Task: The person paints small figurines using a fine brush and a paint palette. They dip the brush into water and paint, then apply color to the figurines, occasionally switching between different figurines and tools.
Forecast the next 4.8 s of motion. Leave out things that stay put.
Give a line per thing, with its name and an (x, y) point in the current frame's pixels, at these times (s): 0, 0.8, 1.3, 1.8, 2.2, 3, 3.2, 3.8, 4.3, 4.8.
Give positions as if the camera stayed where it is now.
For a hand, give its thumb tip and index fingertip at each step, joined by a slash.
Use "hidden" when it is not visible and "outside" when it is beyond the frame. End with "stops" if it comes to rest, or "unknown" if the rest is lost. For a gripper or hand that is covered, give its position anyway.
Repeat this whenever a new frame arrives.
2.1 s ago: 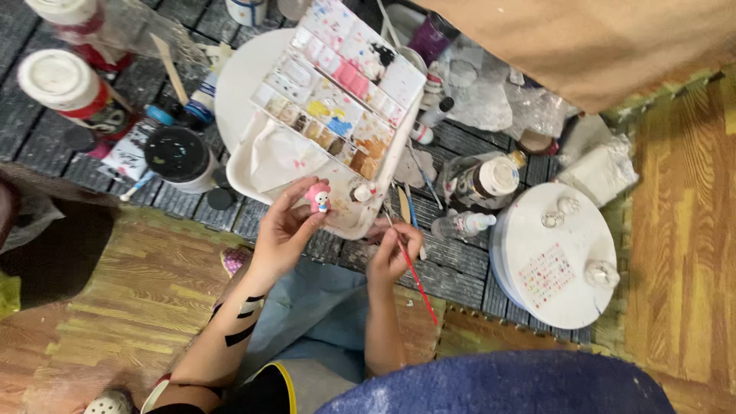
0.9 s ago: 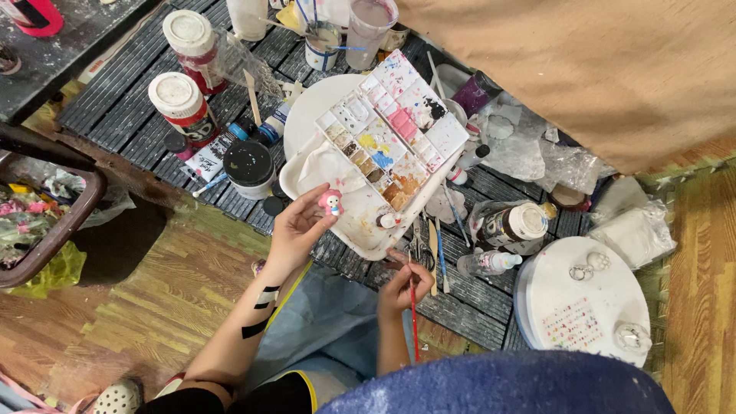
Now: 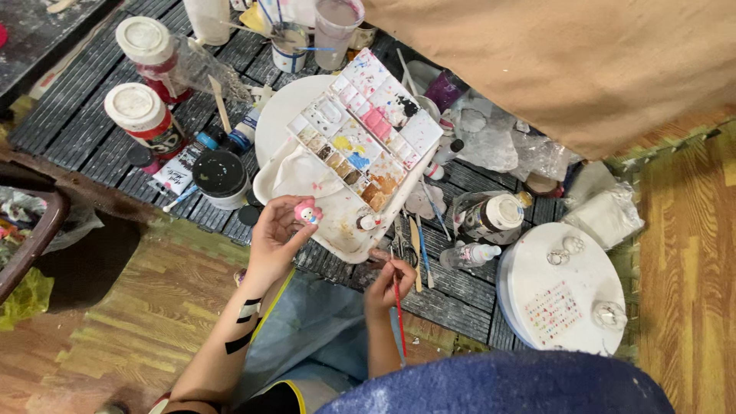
small pink-hooded figurine: (307, 213) (317, 213) (314, 212) (315, 209) (318, 208) (324, 215) (323, 215) (326, 217) (321, 215) (311, 203)
left hand: (313, 228)/(300, 202) (321, 231)/(314, 196) (321, 228)/(306, 194) (319, 227)/(310, 192) (318, 226)/(313, 193) (321, 230)/(321, 202) (319, 228)/(321, 200) (322, 235)/(321, 202) (320, 233)/(316, 203) (307, 222)/(303, 190)
right hand: (389, 264)/(395, 261) (387, 260)/(392, 256) (385, 260)/(390, 255) (385, 260)/(392, 256) (383, 261)/(385, 254) stops

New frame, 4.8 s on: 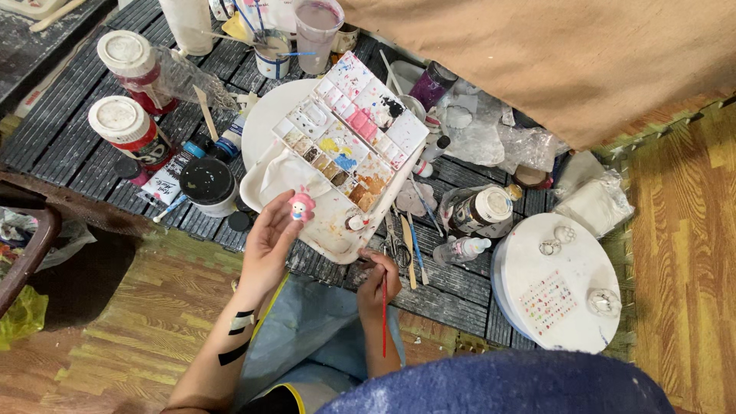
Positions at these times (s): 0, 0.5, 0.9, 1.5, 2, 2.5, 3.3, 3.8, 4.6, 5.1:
small pink-hooded figurine: (301, 206) (311, 223) (308, 223) (315, 214) (374, 235) (374, 234) (357, 228) (353, 226) (339, 217) (341, 224)
fine red paintbrush: (384, 302) (385, 303) (385, 303) (387, 301) (392, 298) (392, 300) (382, 295) (373, 294) (377, 295) (376, 287)
left hand: (298, 225)/(293, 194) (317, 242)/(301, 214) (316, 242)/(297, 214) (303, 227)/(307, 201) (357, 243)/(362, 214) (368, 251)/(363, 232) (352, 245)/(345, 230) (347, 241)/(342, 228) (332, 233)/(331, 227) (328, 232)/(352, 220)
right hand: (380, 263)/(374, 255) (380, 261)/(374, 254) (382, 261)/(375, 254) (383, 263)/(376, 254) (382, 254)/(396, 241) (377, 251)/(396, 249) (365, 244)/(381, 243) (359, 245)/(376, 246) (367, 244)/(379, 242) (354, 238)/(366, 232)

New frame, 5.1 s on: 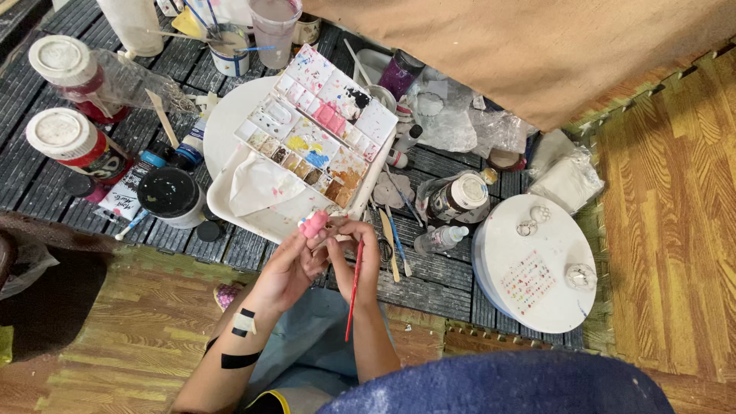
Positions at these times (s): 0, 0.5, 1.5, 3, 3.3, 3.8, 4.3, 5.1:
small pink-hooded figurine: (314, 224) (316, 227) (330, 223) (326, 233) (317, 233) (287, 225) (277, 218) (291, 229)
fine red paintbrush: (355, 285) (364, 279) (368, 273) (375, 280) (369, 284) (344, 303) (357, 296) (368, 284)
left hand: (300, 233)/(326, 219) (304, 229)/(327, 225) (322, 241)/(330, 225) (324, 248)/(312, 228) (317, 243)/(302, 226) (293, 234)/(271, 225) (282, 230)/(264, 216) (298, 243)/(279, 226)
right hand: (328, 237)/(340, 230) (336, 238)/(353, 241) (356, 220)/(369, 231) (341, 241)/(361, 240) (339, 242)/(356, 243) (318, 263)/(328, 262) (334, 254)/(342, 258) (349, 245)/(358, 250)

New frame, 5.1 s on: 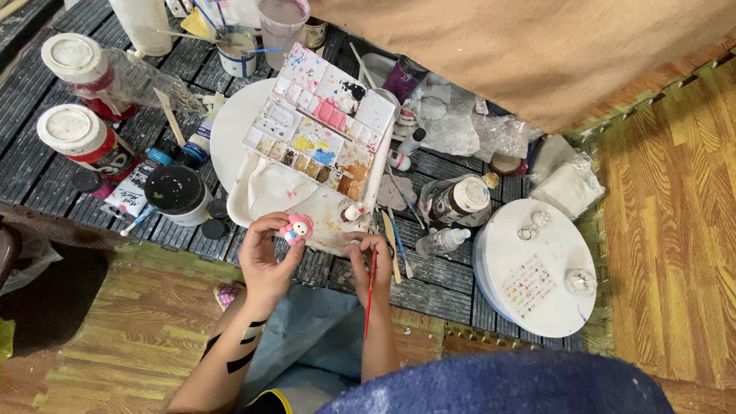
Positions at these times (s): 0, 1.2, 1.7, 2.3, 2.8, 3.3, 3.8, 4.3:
small pink-hooded figurine: (297, 229) (332, 243) (340, 245) (317, 228) (291, 218) (248, 208) (254, 211) (254, 212)
fine red paintbrush: (370, 285) (368, 300) (375, 297) (382, 291) (398, 288) (393, 279) stops
left hand: (303, 242)/(284, 225) (334, 253)/(320, 242) (338, 255)/(326, 242) (321, 239)/(305, 232) (298, 228)/(279, 224) (254, 215)/(235, 218) (264, 218)/(243, 220) (264, 219)/(242, 221)
right hand: (352, 246)/(361, 251) (346, 253)/(362, 256) (353, 249)/(370, 253) (379, 246)/(368, 244) (411, 267)/(388, 254) (395, 254)/(379, 262) (387, 252)/(375, 263) (388, 256)/(375, 268)

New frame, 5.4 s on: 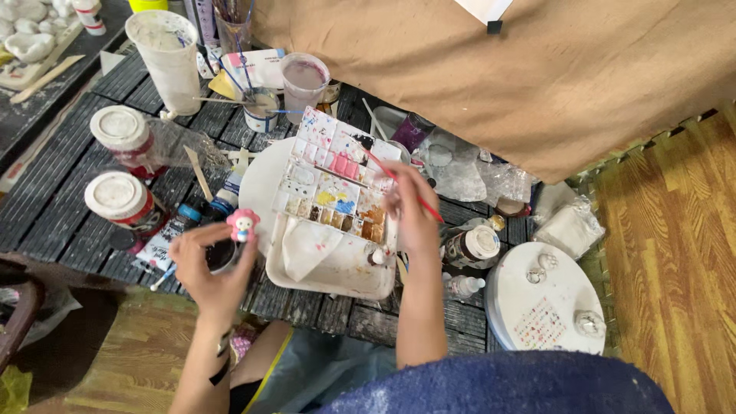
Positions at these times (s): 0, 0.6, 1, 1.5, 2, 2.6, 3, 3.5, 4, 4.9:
small pink-hooded figurine: (243, 225) (243, 183) (242, 185) (239, 183) (235, 182) (235, 181) (235, 181) (232, 181) (224, 177) (229, 174)
fine red paintbrush: (400, 184) (278, 82) (266, 74) (269, 78) (284, 64) (273, 73) (276, 65) (278, 69) (337, 192) (358, 263)
left hand: (254, 233)/(231, 232) (246, 200)/(228, 188) (247, 202)/(228, 189) (243, 198)/(226, 188) (241, 197)/(223, 187) (239, 196)/(222, 186) (240, 197)/(222, 187) (237, 198)/(220, 186) (230, 193)/(212, 182) (235, 189)/(219, 178)
right hand: (402, 177)/(386, 169) (263, 87)/(271, 91) (258, 74)/(267, 76) (259, 84)/(273, 85) (274, 56)/(285, 67) (262, 79)/(275, 81) (264, 62)/(279, 69) (268, 67)/(279, 75) (334, 180)/(329, 183) (350, 264)/(348, 260)

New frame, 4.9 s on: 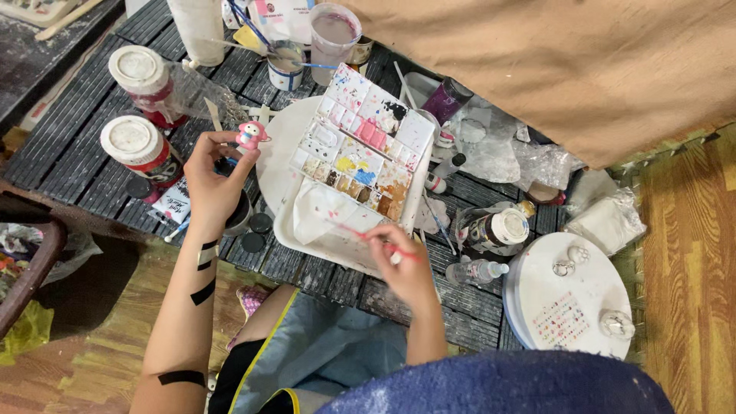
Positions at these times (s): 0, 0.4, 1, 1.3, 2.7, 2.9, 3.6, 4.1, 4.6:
small pink-hooded figurine: (250, 136) (251, 137) (251, 136) (251, 136) (380, 255) (384, 259) (377, 259) stops
fine red paintbrush: (377, 241) (414, 157) (407, 155) (410, 157) (448, 333) (445, 333) (447, 332) (450, 335) (455, 333)
left hand: (256, 152)/(239, 139) (256, 153)/(240, 140) (257, 153)/(240, 141) (257, 151)/(242, 139) (384, 269)/(367, 261) (387, 273)/(369, 266) (381, 274)/(363, 268) stops
right hand: (369, 242)/(367, 237) (400, 156)/(406, 156) (392, 153)/(398, 152) (397, 154)/(403, 151) (415, 304)/(417, 295) stops

